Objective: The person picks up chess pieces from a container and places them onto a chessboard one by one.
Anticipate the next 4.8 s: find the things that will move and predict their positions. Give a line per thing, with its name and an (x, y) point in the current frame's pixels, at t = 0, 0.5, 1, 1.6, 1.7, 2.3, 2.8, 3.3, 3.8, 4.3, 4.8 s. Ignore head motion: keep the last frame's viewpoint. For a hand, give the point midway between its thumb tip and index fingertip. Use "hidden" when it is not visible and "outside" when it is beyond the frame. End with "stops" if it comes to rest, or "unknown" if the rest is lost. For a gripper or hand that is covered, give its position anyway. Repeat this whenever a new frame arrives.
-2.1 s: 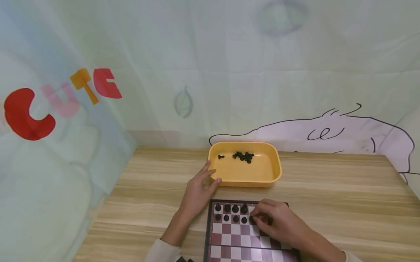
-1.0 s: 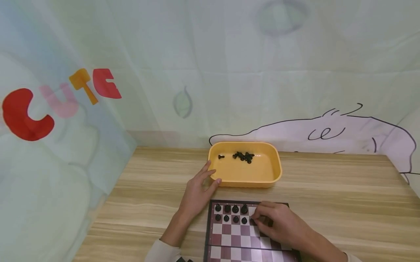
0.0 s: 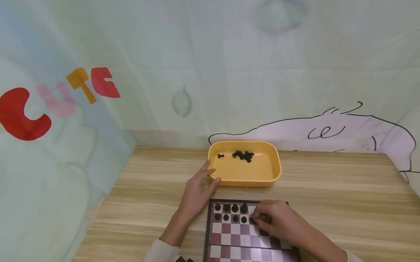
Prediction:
right hand: (245, 220) (245, 219) (244, 217) (242, 210) (242, 208) (242, 195) (242, 185) (243, 176) (244, 167) (243, 160) (243, 155)

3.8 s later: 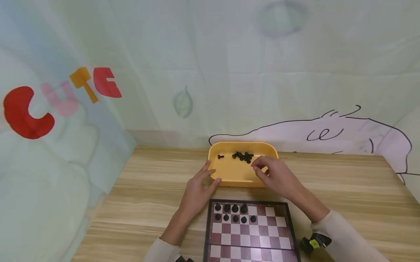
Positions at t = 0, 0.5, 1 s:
right hand: (244, 168) (243, 160) (243, 156)

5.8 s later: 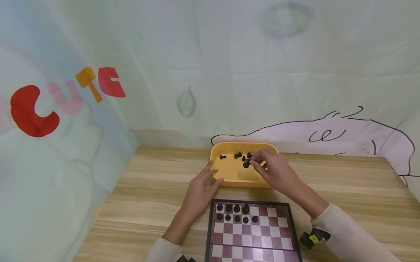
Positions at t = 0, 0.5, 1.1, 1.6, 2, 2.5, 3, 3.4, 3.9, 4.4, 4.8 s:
tall black chess piece: (247, 164) (248, 171) (252, 180) (253, 188) (253, 196) (254, 200) (255, 205) (255, 207) stops
right hand: (243, 161) (243, 169) (247, 177) (249, 184) (248, 191) (248, 196) (248, 200) (248, 202) stops

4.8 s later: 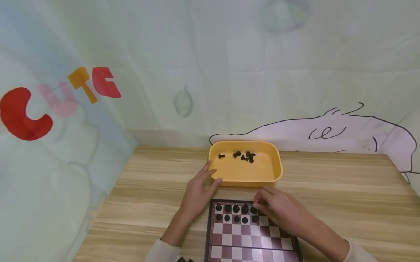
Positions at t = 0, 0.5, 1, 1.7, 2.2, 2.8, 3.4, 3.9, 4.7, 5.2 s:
right hand: (246, 204) (247, 204) (246, 205) (247, 205) (251, 195) (259, 179) (259, 171) (255, 166) (245, 157) (245, 158)

